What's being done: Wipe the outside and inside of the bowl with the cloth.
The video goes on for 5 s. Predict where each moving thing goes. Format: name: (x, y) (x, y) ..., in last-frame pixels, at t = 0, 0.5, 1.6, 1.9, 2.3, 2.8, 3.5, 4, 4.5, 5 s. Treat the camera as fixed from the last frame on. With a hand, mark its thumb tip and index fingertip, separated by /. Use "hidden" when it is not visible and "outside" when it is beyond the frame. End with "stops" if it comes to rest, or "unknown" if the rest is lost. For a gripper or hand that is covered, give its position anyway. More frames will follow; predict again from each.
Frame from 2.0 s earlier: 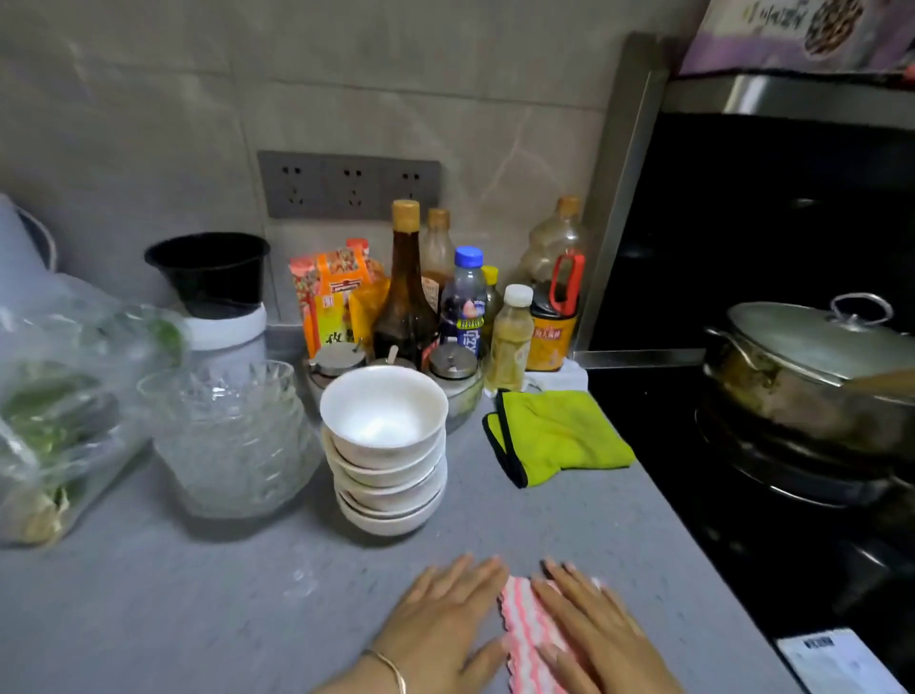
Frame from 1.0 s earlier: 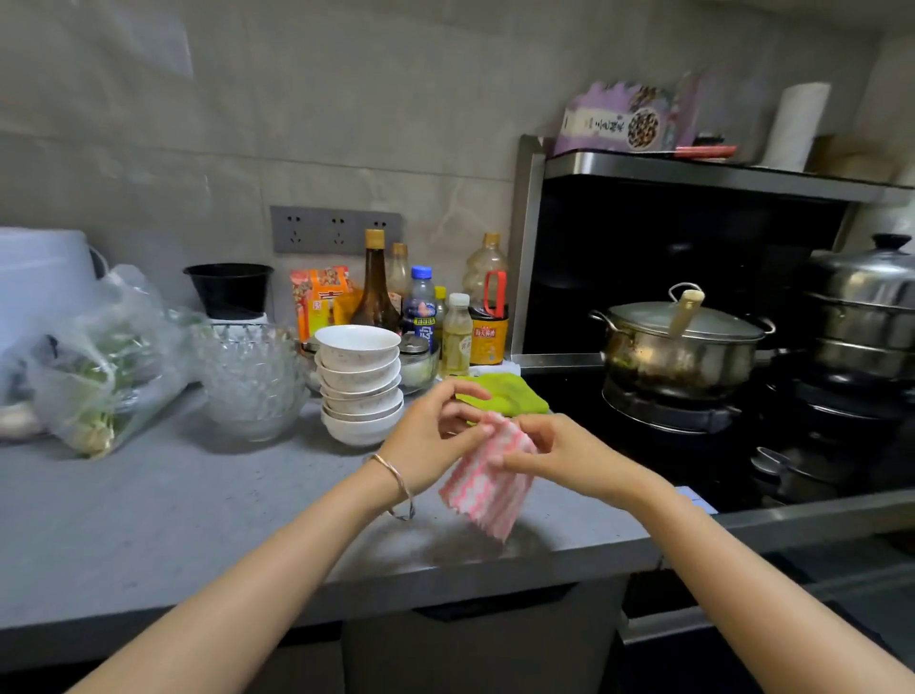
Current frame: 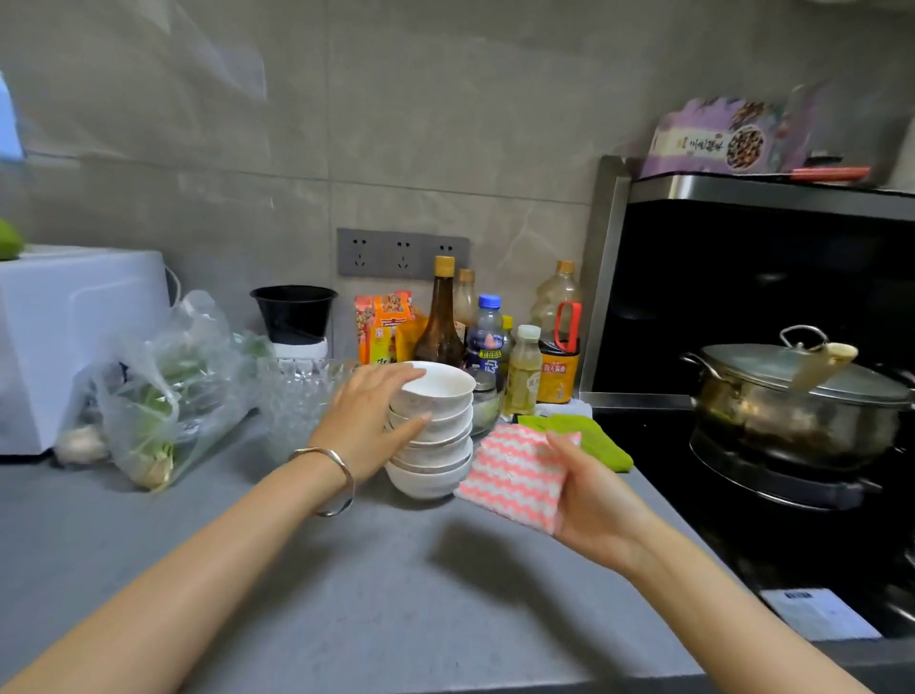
pink and white striped cloth: (518, 477) (516, 437) (493, 482) (462, 513) (469, 514) (495, 510) (408, 538) (515, 517) (449, 533) (435, 532)
white ceramic bowl: (430, 389) (429, 389) (463, 512) (455, 546) (441, 544) (456, 571) (406, 545) (448, 546) (426, 538) (426, 544)
left hand: (428, 407)/(425, 363) (437, 393)/(432, 394) (404, 446)/(459, 458) (397, 451)/(464, 506) (422, 459)/(438, 536) (449, 440)/(408, 534) (367, 429)/(407, 536) (419, 459)/(400, 518) (411, 425)/(404, 530) (416, 441)/(430, 547)
right hand: (535, 436)/(495, 440) (535, 404)/(498, 406) (469, 478)/(463, 423) (475, 488)/(442, 438) (464, 470)/(434, 426) (471, 483)/(480, 545) (422, 513)/(402, 432) (502, 450)/(457, 517) (465, 503)/(443, 427) (451, 496)/(433, 421)

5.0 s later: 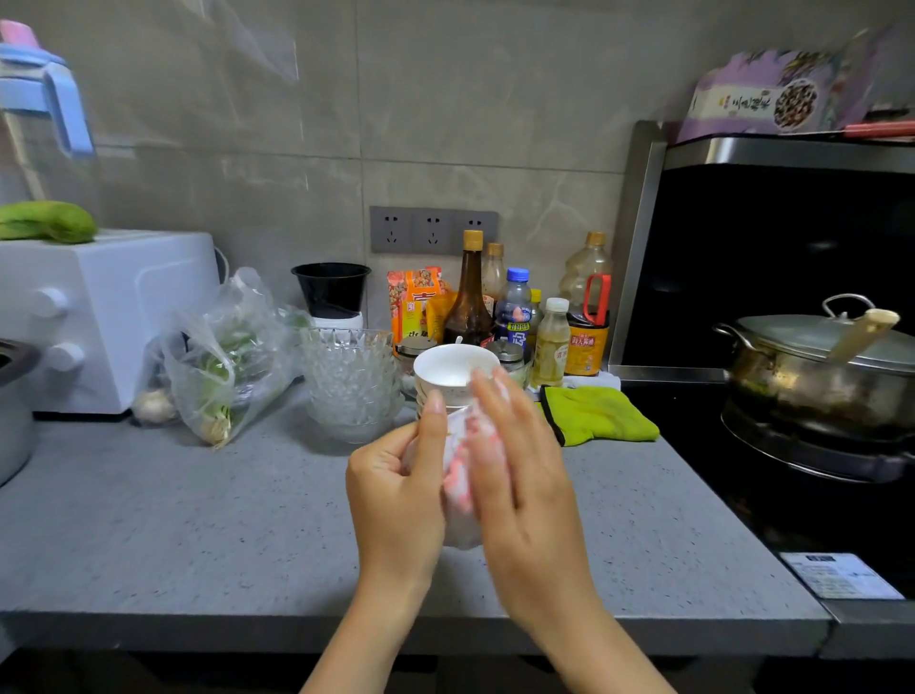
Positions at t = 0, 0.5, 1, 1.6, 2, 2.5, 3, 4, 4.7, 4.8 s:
pink and white striped cloth: (460, 462) (515, 446) (449, 486) (529, 453) (516, 459) (478, 462) (449, 474) (523, 456) (444, 476) (490, 455)
white ceramic bowl: (455, 484) (473, 488) (446, 491) (464, 486) (473, 504) (459, 482) (443, 482) (456, 480) (439, 497) (445, 490)
left hand: (444, 389)/(457, 481) (433, 387)/(466, 440) (421, 383)/(441, 477) (398, 393)/(420, 480) (444, 374)/(478, 452) (422, 381)/(445, 474) (411, 384)/(440, 480) (383, 368)/(410, 451) (409, 376)/(430, 483) (399, 376)/(409, 479)
right hand: (474, 433)/(459, 372) (496, 390)/(517, 481) (456, 466)/(438, 392) (510, 417)/(474, 394) (509, 413)/(517, 488) (491, 430)/(480, 356) (466, 437)/(451, 366) (519, 392)/(480, 426) (448, 438)/(429, 390) (491, 401)/(449, 404)

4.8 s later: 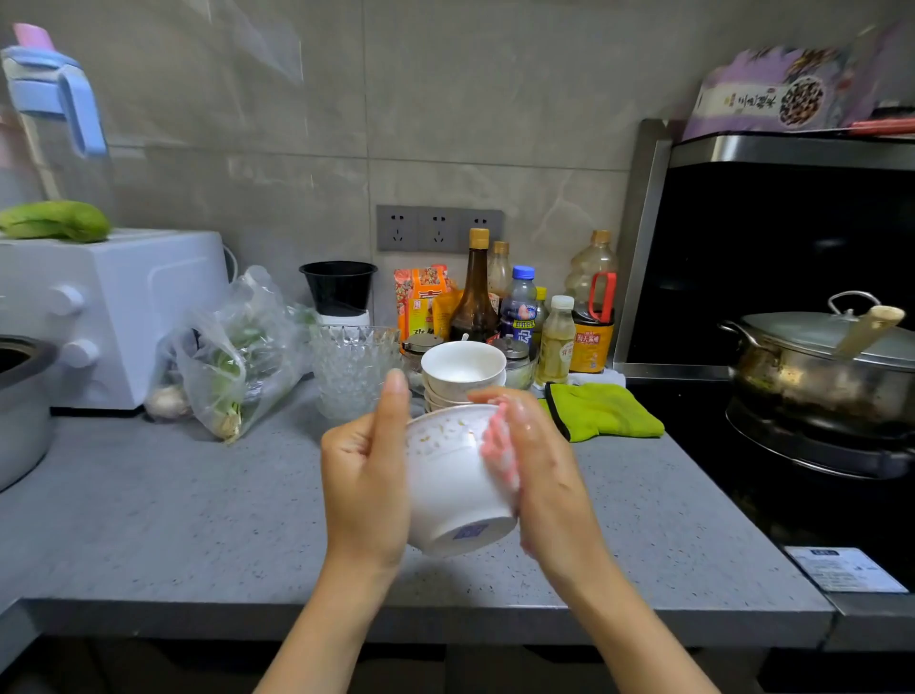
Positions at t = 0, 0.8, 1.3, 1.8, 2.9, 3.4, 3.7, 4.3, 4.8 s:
pink and white striped cloth: (500, 446) (527, 454) (538, 457) (532, 474) (477, 515) (478, 506) (486, 497) (456, 511) (448, 521)
white ceramic bowl: (457, 479) (472, 482) (469, 469) (481, 486) (477, 469) (474, 464) (468, 473) (470, 481) (465, 492)
left hand: (413, 369)/(422, 469) (414, 379)/(427, 461) (404, 385)/(432, 449) (443, 386)/(503, 459) (428, 446)/(445, 416) (440, 450)/(451, 442) (441, 446)/(454, 438) (437, 451)/(453, 432) (434, 451)/(451, 433)
right hand: (502, 393)/(460, 397) (526, 414)/(484, 415) (536, 412)/(513, 397) (556, 420)/(529, 480) (468, 561)/(443, 512) (475, 567)/(436, 503) (486, 532)/(449, 509) (472, 544)/(435, 514) (477, 555)/(436, 519)

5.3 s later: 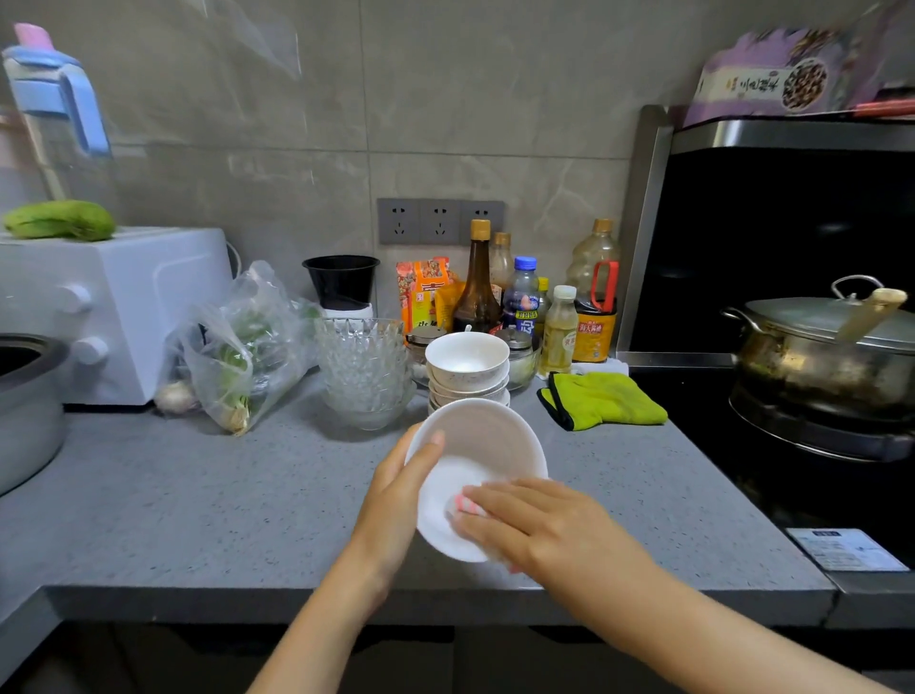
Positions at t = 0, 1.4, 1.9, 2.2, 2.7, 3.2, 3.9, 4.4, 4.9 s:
pink and white striped cloth: (473, 508) (477, 487) (505, 451) (510, 457) (480, 470) (476, 481) (535, 436) (539, 433) (532, 419)
white ceramic bowl: (476, 477) (464, 474) (461, 492) (470, 500) (474, 471) (469, 453) (468, 432) (454, 429) (423, 433)
left hand: (441, 432)/(464, 421) (436, 428)/(453, 413) (450, 432)/(466, 430) (458, 430)/(487, 444) (436, 420)/(474, 438) (438, 416)/(468, 423) (403, 401)/(473, 425) (398, 404)/(447, 397) (373, 388)/(404, 384)
right hand: (497, 534)/(455, 513) (494, 528)/(468, 492) (529, 498)/(473, 459) (532, 514)/(471, 472) (455, 562)/(429, 453) (465, 545)/(465, 457) (447, 463)/(450, 441) (466, 424)/(455, 412) (535, 380)/(514, 369)

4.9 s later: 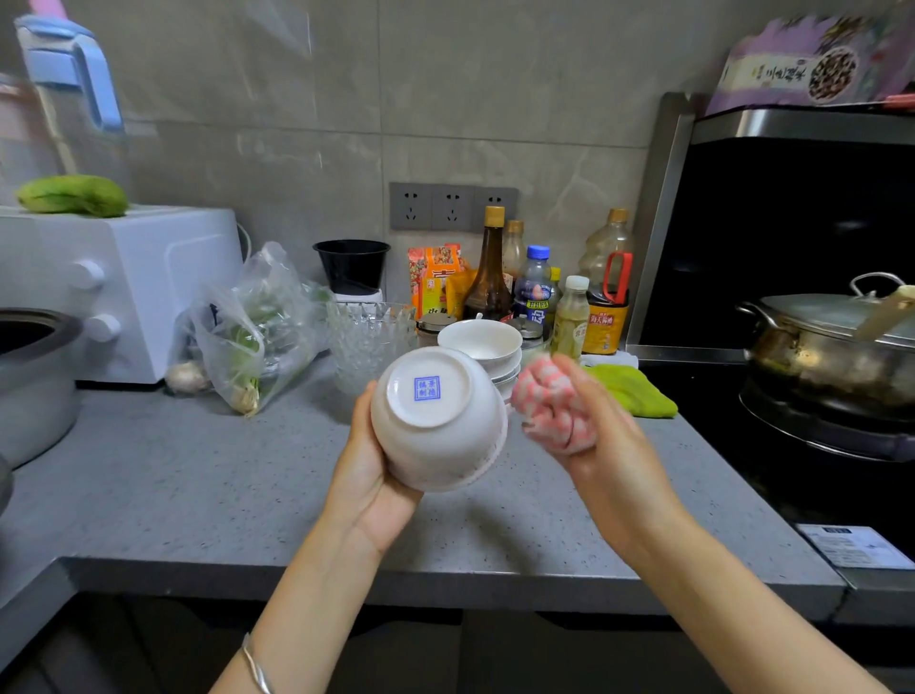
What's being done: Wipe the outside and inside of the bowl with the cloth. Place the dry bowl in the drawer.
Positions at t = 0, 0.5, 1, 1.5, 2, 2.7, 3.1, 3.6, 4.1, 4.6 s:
pink and white striped cloth: (552, 406) (451, 425) (475, 421) (494, 399) (606, 433) (633, 482) stops
white ceramic bowl: (439, 418) (443, 433) (469, 430) (488, 437) (488, 442) (599, 495) (670, 496) (797, 654) outside outside
left hand: (390, 372)/(420, 368) (386, 382)/(431, 390) (427, 381)/(467, 387) (447, 374)/(486, 376) (436, 394)/(463, 397) (596, 434)/(599, 475) (588, 443)/(662, 513) (761, 622)/(770, 612) (777, 680)/(772, 664) (761, 678)/(757, 664)
right hand: (555, 368)/(533, 357) (459, 445)/(441, 393) (488, 441)/(482, 375) (506, 410)/(484, 356) (604, 437)/(596, 402) (621, 444)/(580, 448) (676, 518)/(700, 443) outside (832, 647)/(818, 654) (834, 651)/(818, 664)

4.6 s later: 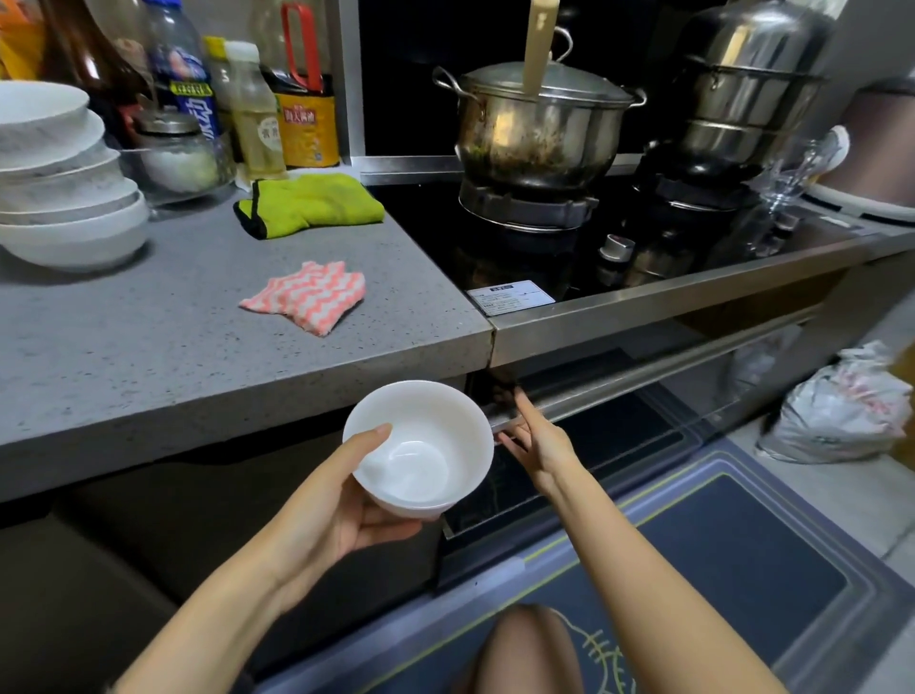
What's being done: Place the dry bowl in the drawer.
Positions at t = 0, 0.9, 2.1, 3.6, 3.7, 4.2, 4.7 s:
white ceramic bowl: (419, 446) (503, 461) (553, 468) (544, 461) stops
dish drawer with wire rack: (665, 389) (693, 441) (683, 454) stops
left hand: (390, 433)/(413, 424) (481, 446)/(493, 451) (527, 424)/(532, 449) (575, 504)/(527, 444) (574, 507)/(527, 444) (575, 500)/(542, 443) (530, 346)/(526, 305)
right hand: (511, 393)/(505, 408) (576, 459)/(630, 506) (569, 520)/(565, 490) (533, 453)/(541, 449) (532, 454)/(541, 451) (571, 436)/(575, 440) (567, 357)/(560, 318)

